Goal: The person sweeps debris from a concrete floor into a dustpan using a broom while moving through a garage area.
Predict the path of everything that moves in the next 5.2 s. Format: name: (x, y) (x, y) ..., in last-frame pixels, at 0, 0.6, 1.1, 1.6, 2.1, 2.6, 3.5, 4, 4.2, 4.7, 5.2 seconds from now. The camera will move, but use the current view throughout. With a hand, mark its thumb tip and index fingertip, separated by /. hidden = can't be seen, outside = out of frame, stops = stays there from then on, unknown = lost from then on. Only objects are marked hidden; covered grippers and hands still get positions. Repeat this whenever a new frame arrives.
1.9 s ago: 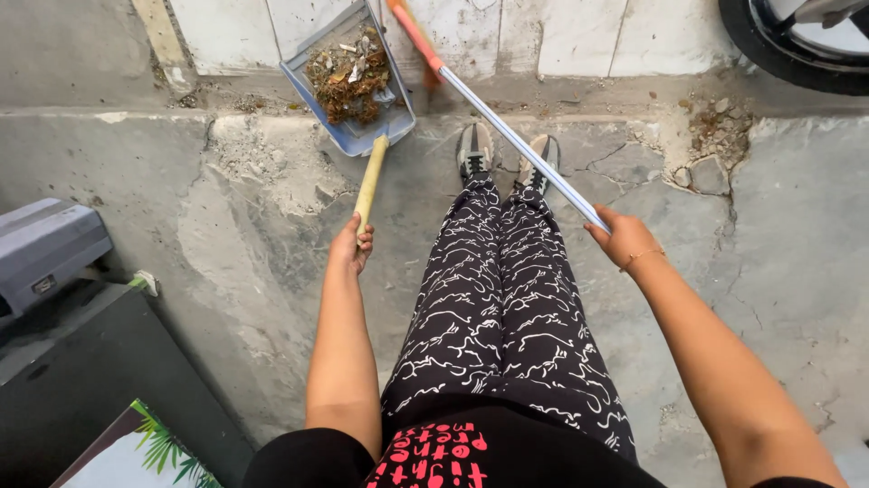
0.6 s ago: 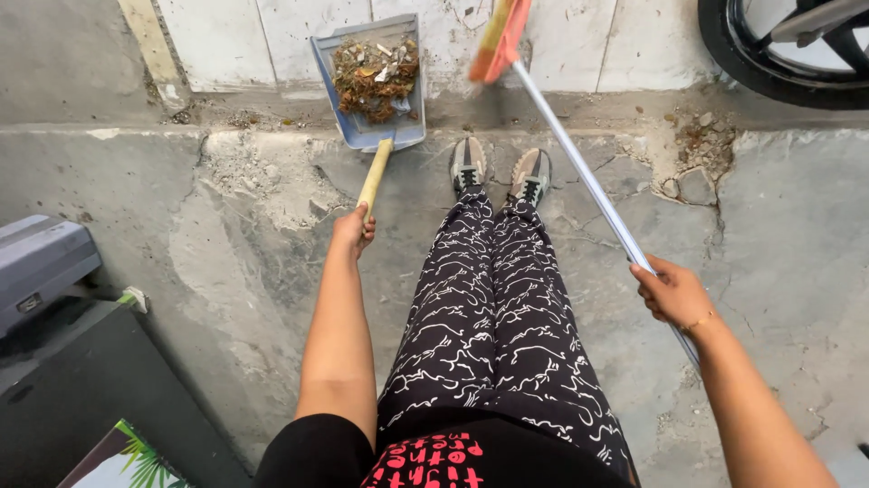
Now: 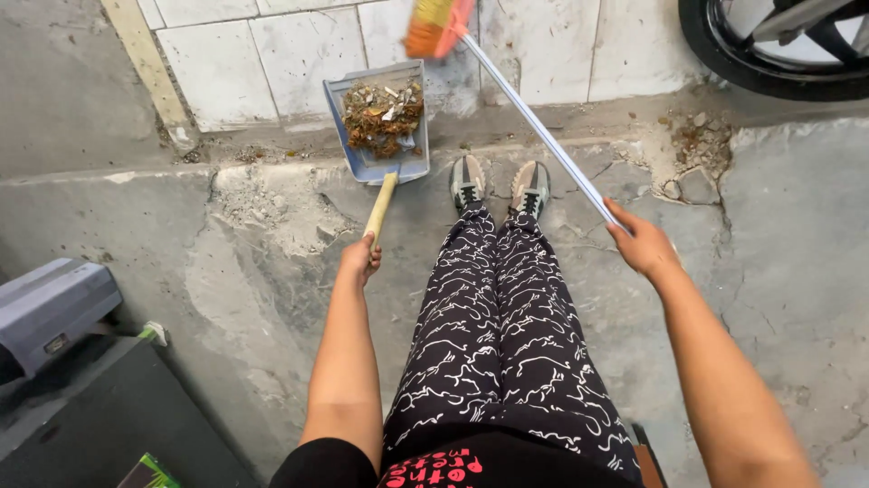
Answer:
orange broom with blue-white striped handle: (527, 113) (636, 110) (603, 126) (542, 199) (652, 211) (440, 156) (16, 151) (178, 140) (158, 133) outside outside
blue dustpan with yellow handle: (383, 136) (400, 99) (418, 96) (421, 101) (442, 82) stops
left hand: (371, 232)/(376, 240) (370, 180)/(366, 195) (374, 145)/(367, 151) (370, 167)/(349, 156) (433, 306)/(429, 290) (359, 330)/(359, 320) (189, 374)/(195, 363) (121, 342)/(128, 331) (136, 344)/(143, 334) (147, 295)/(158, 295) (50, 183)/(60, 176)
right hand: (610, 228)/(608, 201) (700, 284)/(715, 268) (657, 273)/(666, 247) (617, 359)/(626, 329) (713, 351)/(724, 337) (554, 263)/(561, 270) (95, 171)/(110, 164) (259, 195)/(276, 203) (221, 201)/(263, 198) outside/(36, 92) outside

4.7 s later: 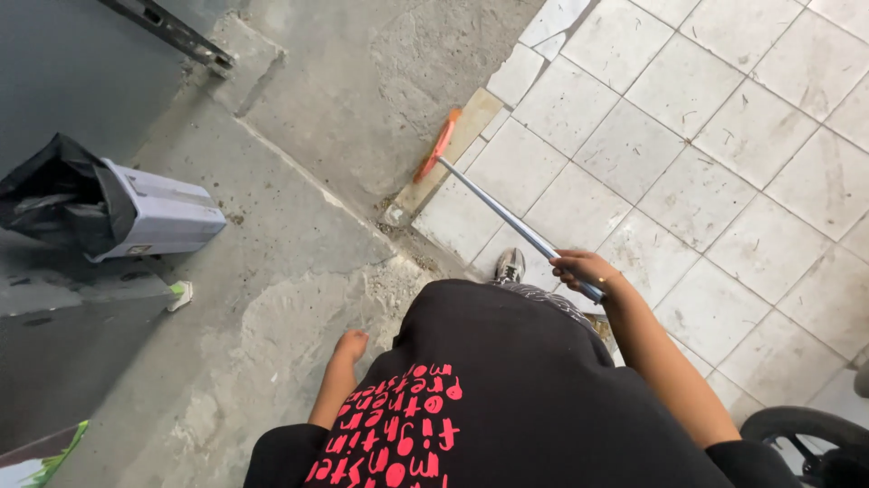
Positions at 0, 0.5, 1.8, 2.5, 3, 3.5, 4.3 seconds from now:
orange broom with blue-white striped handle: (494, 206) (644, 233) (646, 184) outside (751, 102) outside outside
left hand: (372, 329)/(366, 330) (425, 240)/(420, 234) (399, 100)/(393, 102) (477, 38)/(471, 39) (509, 21)/(500, 21) outside outside
right hand: (557, 259)/(550, 256) (735, 311)/(724, 303) (679, 250)/(676, 258) outside (789, 181)/(768, 192) (822, 6)/(812, 29) outside

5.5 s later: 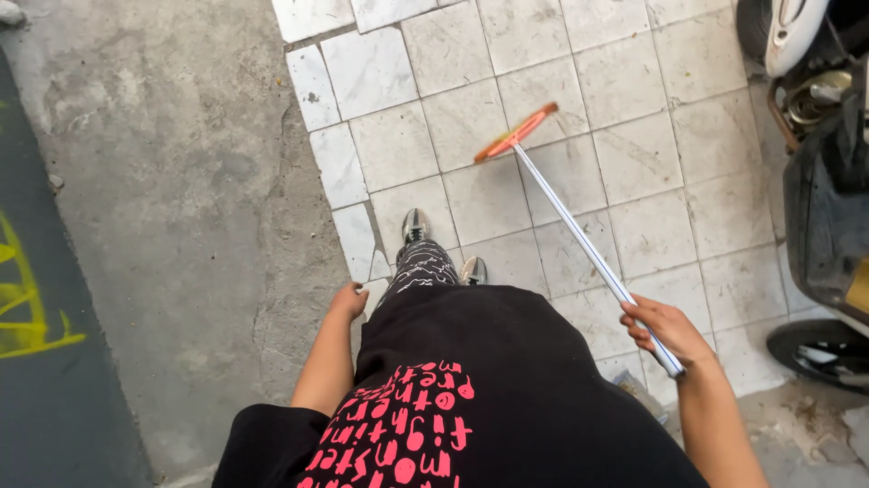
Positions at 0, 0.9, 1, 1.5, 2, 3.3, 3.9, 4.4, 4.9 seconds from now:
orange broom with blue-white striped handle: (570, 224) (552, 166) (567, 188) (576, 114) outside outside outside outside (741, 64)
left hand: (371, 287)/(362, 281) (308, 91)/(304, 91) (324, 84)/(320, 84) (365, 122)/(362, 120) (342, 179)/(336, 178) (445, 57)/(433, 60) outside outside outside
right hand: (625, 307)/(616, 303) (606, 247)/(595, 252) (622, 274)/(613, 277) (604, 201)/(601, 202) outside outside/(663, 4) outside (728, 43)/(711, 59) (755, 136)/(742, 146)

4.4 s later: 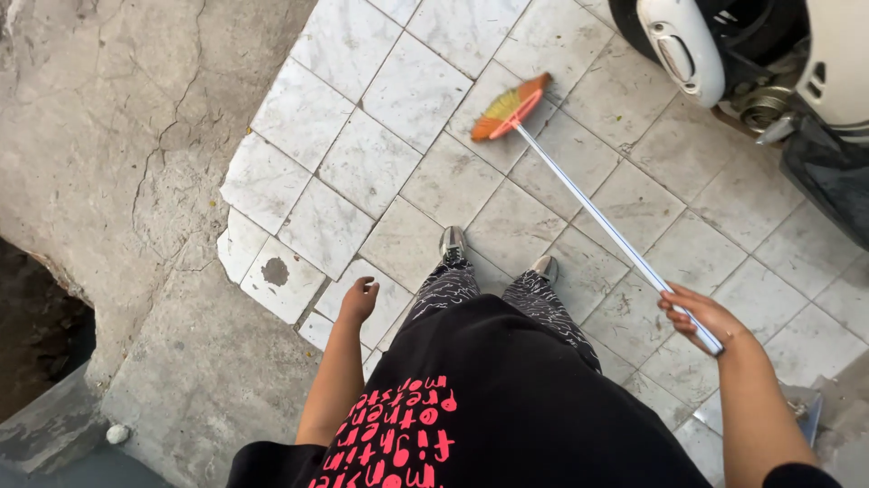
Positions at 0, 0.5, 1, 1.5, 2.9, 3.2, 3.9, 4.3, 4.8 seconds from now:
orange broom with blue-white striped handle: (587, 203) (691, 309) (492, 203) (644, 276) outside (615, 83) (704, 354) (705, 434) (672, 399)
left hand: (379, 281)/(373, 275) (452, 313)/(443, 304) (461, 365)/(450, 356) (458, 366)/(445, 359) (433, 212)/(426, 207) (449, 195)/(441, 187) (502, 266)/(493, 256) (514, 269)/(507, 257) (473, 256)/(465, 244)
right hand: (665, 296)/(655, 283) (756, 426)/(745, 399) (546, 254)/(536, 244) (737, 358)/(723, 351) (573, 42)/(566, 52) (658, 187)/(652, 171) outside/(735, 486) outside (645, 469)/(634, 459)

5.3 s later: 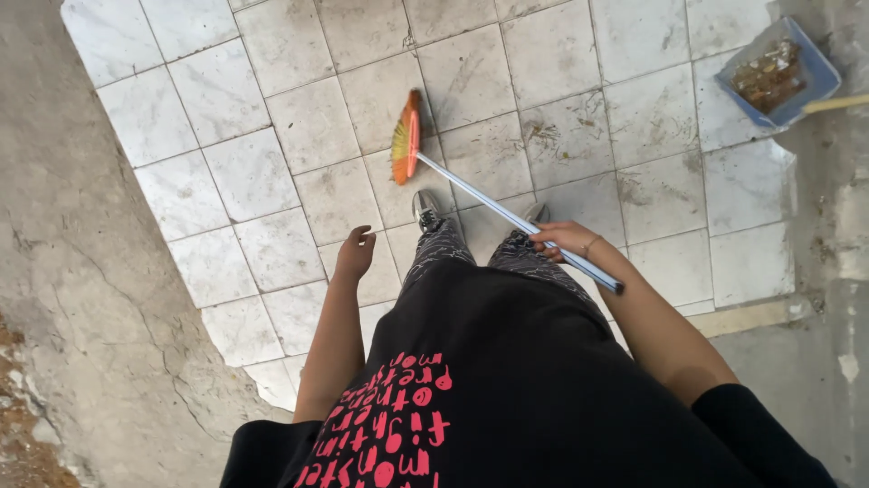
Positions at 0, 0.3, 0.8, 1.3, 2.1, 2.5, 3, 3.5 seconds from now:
orange broom with blue-white striped handle: (481, 197) (617, 213) (733, 225) (670, 157) (732, 136) (717, 160) outside outside
left hand: (372, 236)/(366, 228) (424, 288)/(414, 284) (435, 273)/(425, 267) (456, 208)/(447, 198) (394, 16)/(382, 13) outside outside outside
right hand: (530, 237)/(526, 237) (680, 266)/(672, 261) (794, 295)/(777, 285) (695, 219)/(683, 220) (738, 227)/(716, 215) (703, 225)/(690, 224) (776, 74)/(756, 71) (733, 59)/(714, 69)

